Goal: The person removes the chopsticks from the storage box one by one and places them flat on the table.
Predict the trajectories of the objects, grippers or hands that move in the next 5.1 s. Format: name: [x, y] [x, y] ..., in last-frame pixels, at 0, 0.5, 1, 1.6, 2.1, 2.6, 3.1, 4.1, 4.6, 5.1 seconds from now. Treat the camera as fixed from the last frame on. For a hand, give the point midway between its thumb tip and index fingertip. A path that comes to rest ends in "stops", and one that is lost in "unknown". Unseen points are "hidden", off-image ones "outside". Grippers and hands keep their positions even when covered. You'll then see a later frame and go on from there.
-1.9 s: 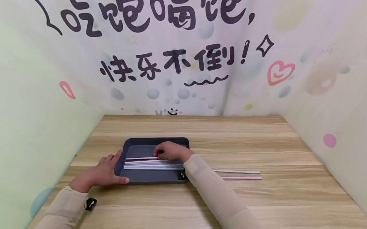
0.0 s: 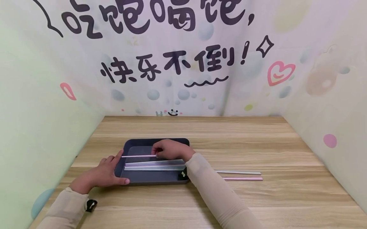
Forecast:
pink chopstick: [154, 156] [157, 150] [171, 150] [198, 153] [215, 156] [225, 159] [230, 163] [228, 167] stops
right hand: [155, 155] [159, 150] [172, 149] [198, 153] [215, 155] [225, 158] [229, 163] [227, 167] [224, 162] [203, 155]

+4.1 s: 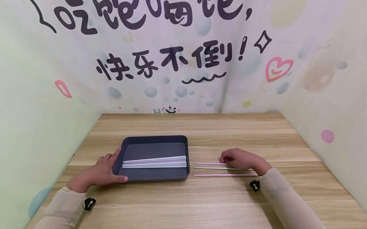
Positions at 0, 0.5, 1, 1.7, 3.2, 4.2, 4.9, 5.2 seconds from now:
right hand: [225, 163] [222, 159] [201, 153] [167, 144] [154, 159] [156, 157] stops

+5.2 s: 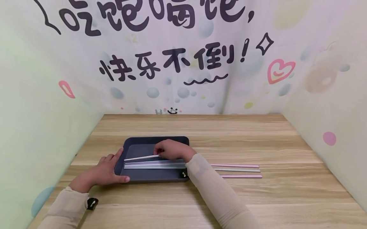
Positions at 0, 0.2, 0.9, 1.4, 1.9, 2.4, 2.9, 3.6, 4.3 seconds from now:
pale cream chopstick: [156, 156] [156, 155] [166, 150] [187, 149] [207, 150] [220, 154] [224, 158] stops
right hand: [157, 155] [157, 154] [168, 149] [187, 149] [206, 150] [220, 154] [224, 158] stops

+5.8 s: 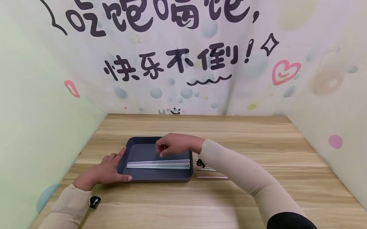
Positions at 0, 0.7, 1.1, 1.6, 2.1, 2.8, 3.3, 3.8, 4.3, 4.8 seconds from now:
light blue chopstick: [158, 161] [158, 161] [158, 161] [158, 161] [158, 159] [159, 158] [157, 158] [155, 153] [163, 152] [180, 153]
right hand: [159, 154] [154, 154] [155, 158] [158, 159] [157, 158] [157, 158] [156, 158] [155, 154] [164, 152] [181, 152]

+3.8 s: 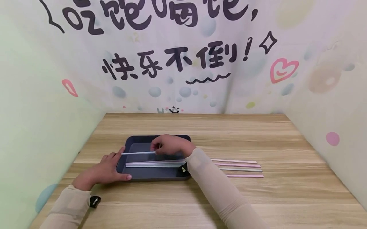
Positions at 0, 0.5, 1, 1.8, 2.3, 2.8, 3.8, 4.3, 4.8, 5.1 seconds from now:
light blue chopstick: [155, 152] [162, 151] [179, 151] [216, 154] [224, 155] [225, 155] stops
right hand: [154, 153] [163, 151] [180, 151] [216, 153] [225, 156] [225, 156] [222, 153] [204, 147] [183, 141] [174, 141]

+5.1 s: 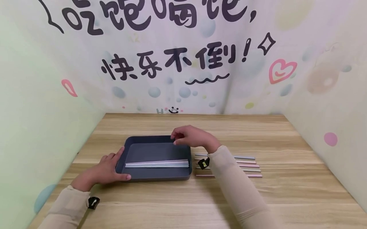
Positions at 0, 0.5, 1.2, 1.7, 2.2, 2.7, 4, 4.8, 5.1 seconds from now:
lavender chopstick: [157, 162] [157, 162] [157, 162] [157, 161] [157, 158] [157, 157] [156, 147] [163, 148] [172, 146]
right hand: [173, 142] [159, 145] [154, 158] [155, 160] [156, 158] [156, 158] [157, 147] [164, 149] [173, 146]

